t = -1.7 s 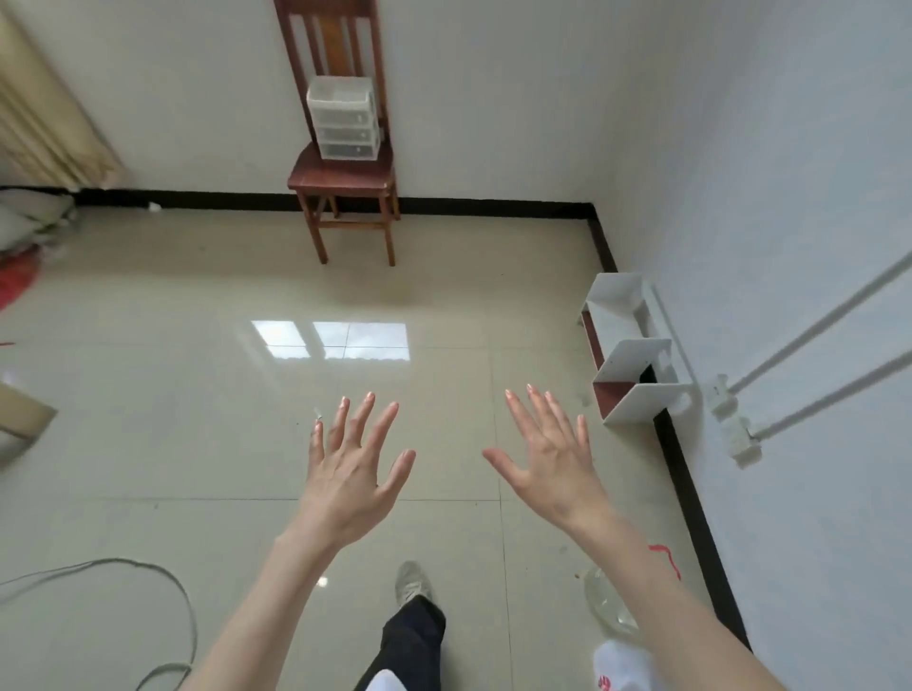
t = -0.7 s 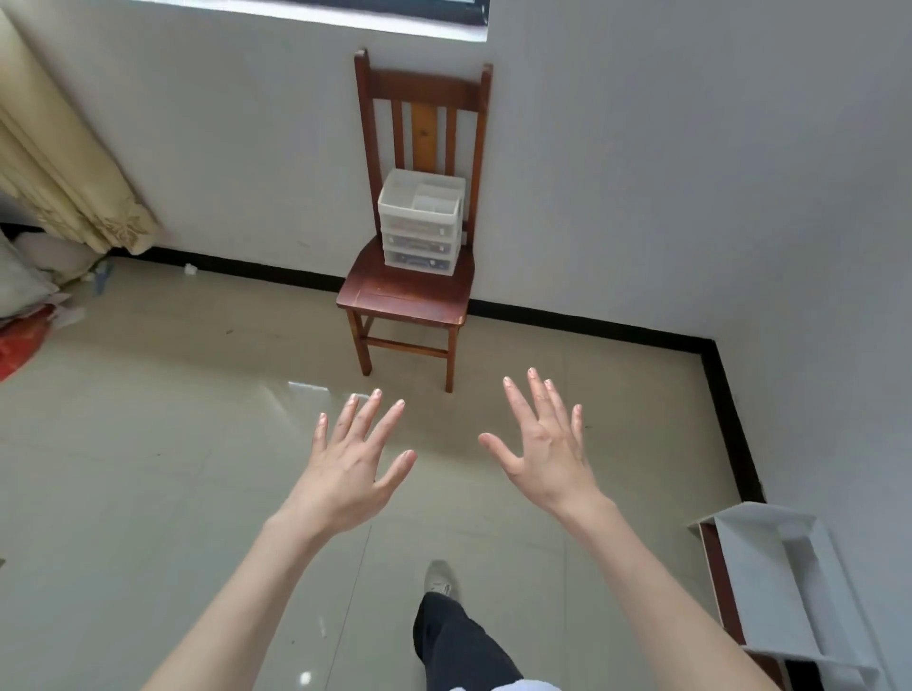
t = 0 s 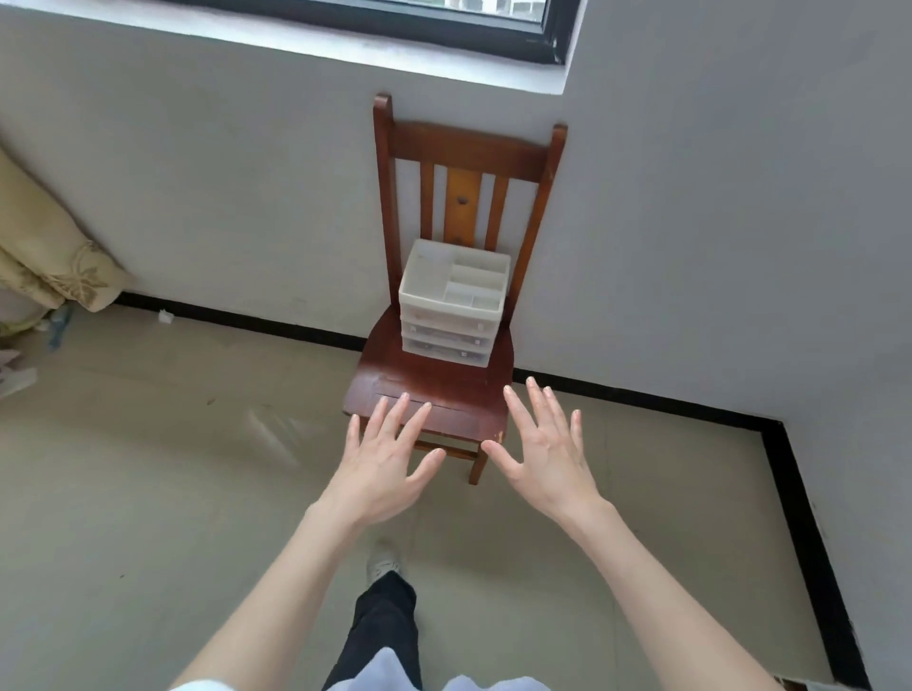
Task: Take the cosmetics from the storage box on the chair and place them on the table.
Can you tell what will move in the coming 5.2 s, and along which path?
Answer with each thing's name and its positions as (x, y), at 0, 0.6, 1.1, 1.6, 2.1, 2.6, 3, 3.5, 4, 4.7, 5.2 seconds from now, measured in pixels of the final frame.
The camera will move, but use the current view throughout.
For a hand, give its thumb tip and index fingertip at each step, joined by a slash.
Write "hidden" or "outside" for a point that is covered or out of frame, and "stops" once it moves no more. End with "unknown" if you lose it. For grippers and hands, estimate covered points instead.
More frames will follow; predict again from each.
false eyelash box: hidden hidden hidden hidden (453, 347) (454, 346) (451, 351) (451, 348) (441, 349) (515, 362) (520, 356)
tan square contour palette: hidden hidden hidden hidden (418, 334) (418, 334) hidden hidden hidden (449, 350) (451, 356)
left hand: (441, 446)/(427, 396) (434, 301)/(426, 310) (420, 304)/(442, 324) (422, 328)/(439, 344) (428, 355)/(438, 372) (430, 342)/(423, 332) (428, 354)/(418, 335) (434, 351)/(422, 338) (425, 342)/(416, 344) (448, 351)/(428, 335) (447, 354)/(438, 353)
right hand: (485, 435)/(509, 379) (464, 298)/(474, 270) (475, 305)/(477, 292) (476, 308)/(476, 291) (476, 310)/(476, 287) (467, 348)/(471, 351) (465, 355)/(477, 356) (461, 353)/(474, 355) (464, 343)/(472, 354) (529, 369)/(527, 368) (514, 370)/(508, 369)

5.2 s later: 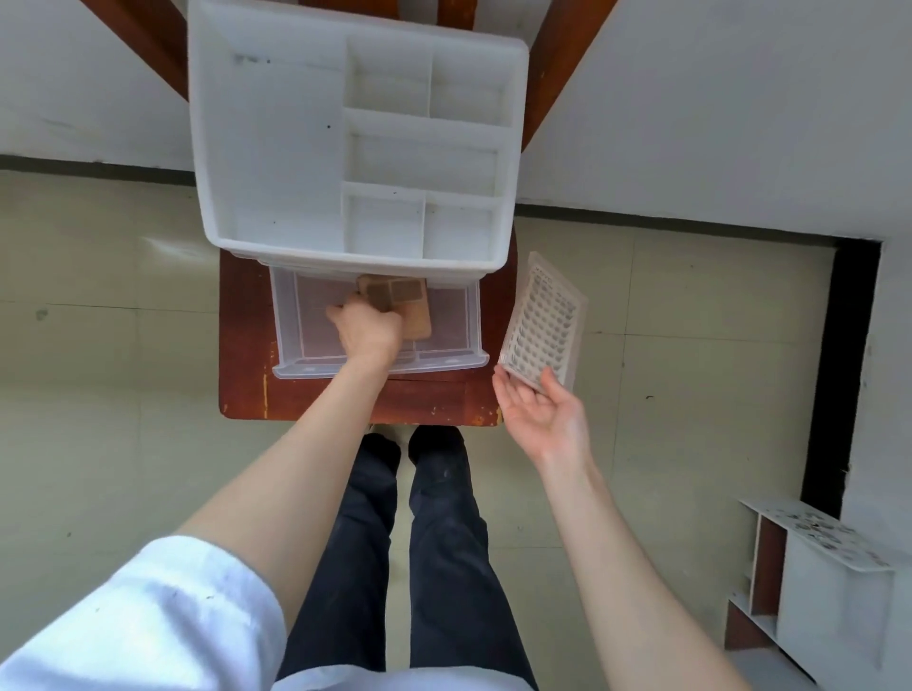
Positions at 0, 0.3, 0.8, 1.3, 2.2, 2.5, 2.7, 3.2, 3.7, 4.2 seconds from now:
clear plastic drawer: (378, 328) (378, 328) (380, 309) (372, 283) hidden hidden hidden hidden hidden hidden
false eyelash box: (543, 325) (535, 317) (513, 315) (510, 285) (869, 673) outside outside outside outside outside
tan square contour palette: (398, 306) (358, 349) (258, 346) (239, 281) (608, 497) outside outside outside outside outside
left hand: (388, 314)/(369, 304) (342, 347)/(346, 343) (257, 374)/(288, 352) (247, 316)/(276, 283) (600, 502)/(599, 492) outside outside outside outside outside
right hand: (530, 364)/(516, 357) (521, 366)/(492, 364) (503, 360)/(467, 349) (501, 313)/(471, 296) outside outside outside outside outside outside

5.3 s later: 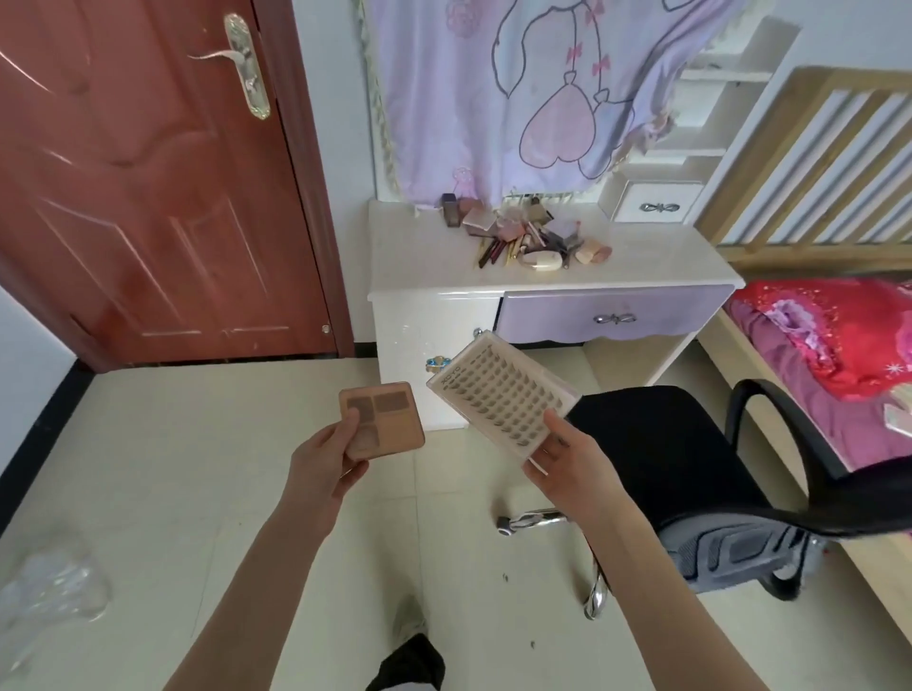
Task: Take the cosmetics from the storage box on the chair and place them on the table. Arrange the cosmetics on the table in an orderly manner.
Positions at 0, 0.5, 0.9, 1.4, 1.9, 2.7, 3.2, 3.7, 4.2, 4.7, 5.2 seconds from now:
false eyelash box: (503, 395) (525, 270) (547, 210) (551, 194) (572, 185) (574, 206) stops
tan square contour palette: (382, 420) (439, 277) (479, 216) (493, 196) (516, 185) (533, 203) stops
silver mirrored compact: (561, 225) (561, 225) (561, 225) (561, 225) (561, 225) (561, 225) (561, 225) (561, 225) (573, 230) (600, 216) (597, 215)
left hand: (357, 412)/(367, 418) (425, 274)/(429, 281) (467, 221)/(473, 222) (484, 197)/(484, 204) (506, 190)/(510, 189) (522, 204)/(517, 204) (531, 215)/(522, 214) (571, 237)/(555, 222) (576, 240)/(569, 221) (613, 221)/(602, 212) (607, 221)/(603, 212)
right hand: (539, 414)/(524, 408) (548, 285)/(539, 285) (561, 225)/(557, 224) (564, 204)/(561, 204) (587, 195)/(583, 196) (589, 212)/(584, 211) (586, 220)/(592, 218) (594, 235)/(589, 228) (594, 243)/(586, 234) (614, 209)/(598, 209) (611, 200)/(592, 211)

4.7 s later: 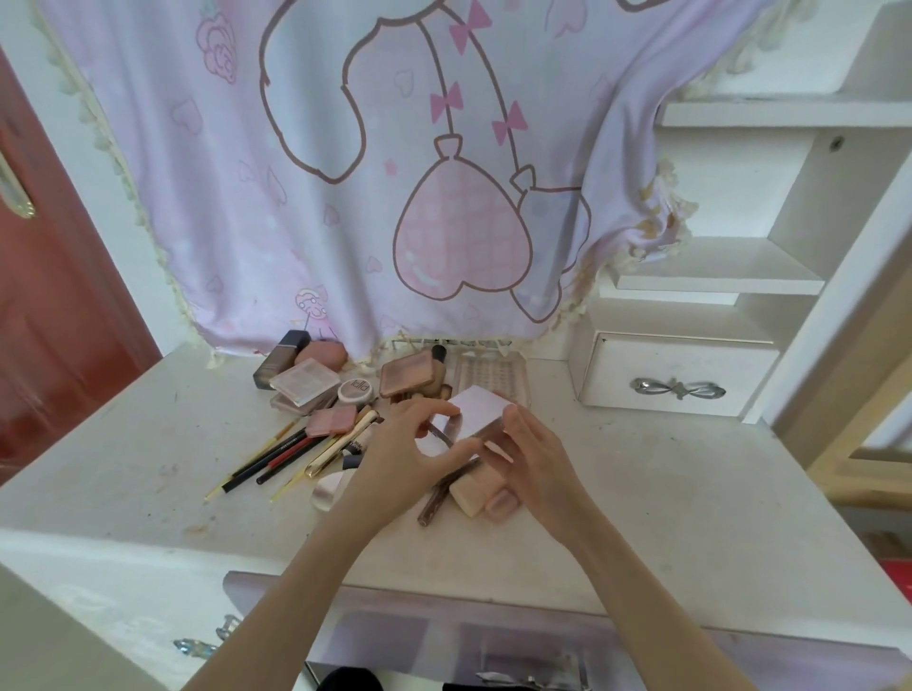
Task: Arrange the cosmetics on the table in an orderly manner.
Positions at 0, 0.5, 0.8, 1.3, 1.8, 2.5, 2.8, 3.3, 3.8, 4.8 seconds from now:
silver mirrored compact: (473, 416) (465, 414) (417, 404) (381, 333) (365, 341) (226, 327) (250, 313) (223, 333) (214, 342) (227, 356)
left hand: (485, 441)/(466, 413) (470, 440)/(468, 410) (430, 433)/(434, 358) (392, 347)/(396, 298) (367, 373)/(381, 322) (196, 311)/(229, 308) (214, 333)/(240, 302) (224, 363)/(225, 294) (194, 362)/(213, 311) (161, 341)/(186, 328)
right hand: (502, 407)/(477, 397) (492, 384)/(454, 403) (435, 368)/(395, 383) (391, 311)/(363, 314) (361, 317)/(341, 328) (197, 360)/(210, 281) (233, 284)/(224, 291) (220, 312)/(191, 316) (199, 321)/(189, 341) (224, 332)/(212, 347)

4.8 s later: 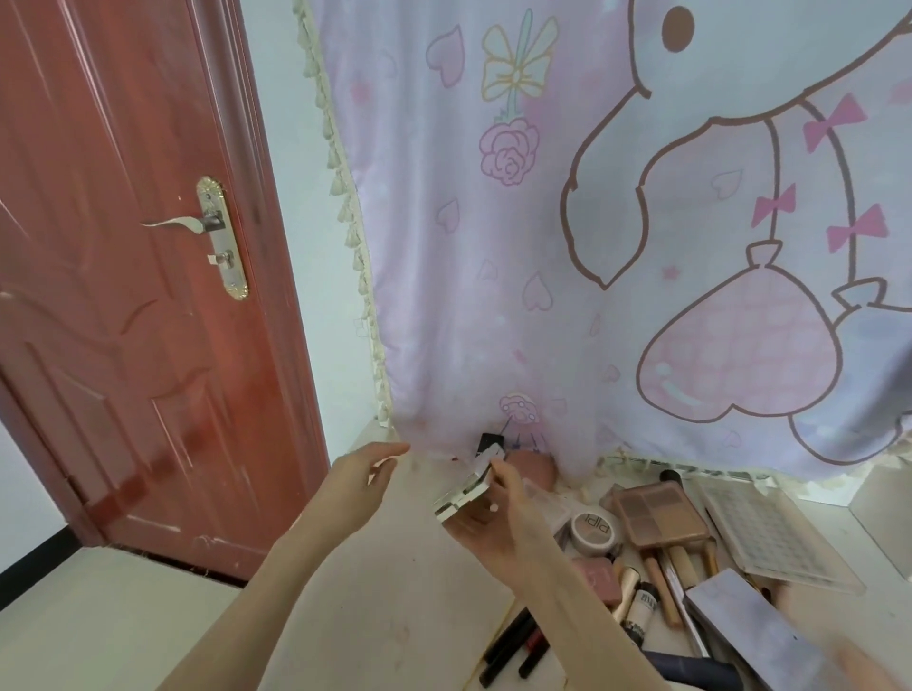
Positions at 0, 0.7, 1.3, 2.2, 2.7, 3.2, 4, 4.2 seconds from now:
silver mirrored compact: (470, 486) (460, 451) (424, 442) (382, 454) (385, 454) (387, 448) (399, 451) (399, 451)
left hand: (393, 458)/(418, 444) (412, 441)/(411, 445) (421, 469)/(429, 420) (380, 405)/(393, 403) (387, 402)/(389, 398) (371, 397)/(379, 400) (476, 469)/(458, 446) (499, 473)/(467, 445)
right hand: (476, 460)/(464, 479) (466, 430)/(449, 436) (437, 425)/(410, 430) (399, 463)/(384, 459) (376, 472)/(402, 455) (377, 467)/(407, 450) (508, 524)/(527, 480) (534, 520)/(547, 478)

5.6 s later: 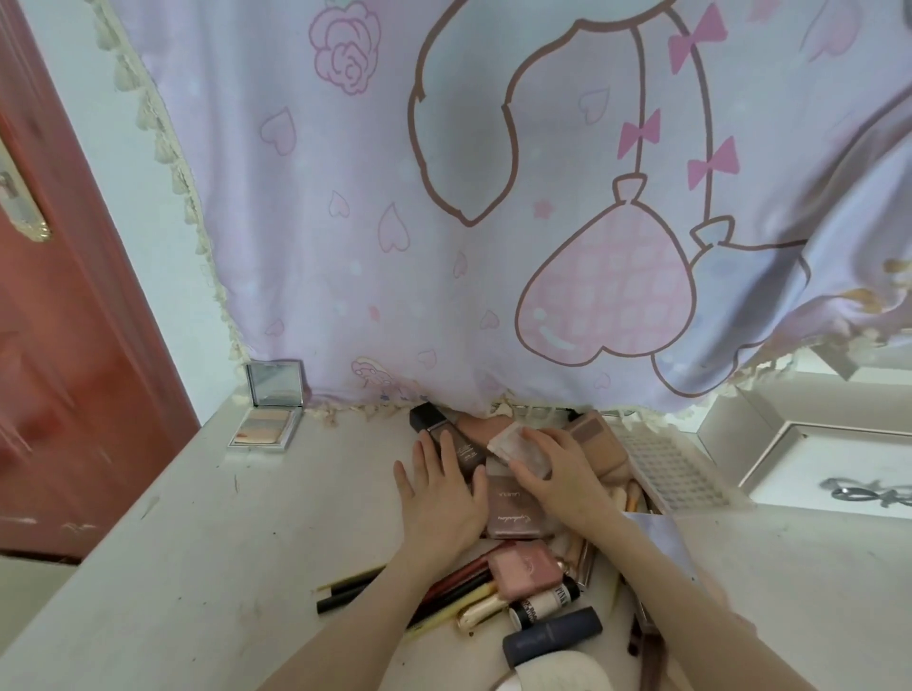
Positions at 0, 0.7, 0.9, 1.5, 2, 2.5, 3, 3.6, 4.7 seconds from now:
white nine-shade eyeshadow palette: (519, 449) (442, 472) (454, 440) (451, 446) (455, 436) (449, 435) (417, 433) (339, 435) (320, 428)
pink makeup puff: (484, 427) (514, 431) stops
black makeup pencil: (368, 587) (389, 582) (389, 582) (389, 582) (389, 582) (389, 582) (389, 582) hidden hidden
left hand: (478, 462)/(440, 425) (435, 477)/(453, 455) (424, 457)/(426, 437) (471, 506)/(479, 403) (489, 488)/(466, 377) (465, 499)/(492, 391) (399, 417)/(428, 386) (330, 363)/(338, 370) (315, 361)/(324, 362)
right hand: (509, 462)/(520, 426) (453, 476)/(466, 433) (474, 446)/(460, 428) (482, 409)/(422, 418) (483, 441)/(420, 429) (490, 412)/(419, 393) (441, 391)/(386, 406) (348, 418)/(326, 421) (325, 438)/(348, 409)

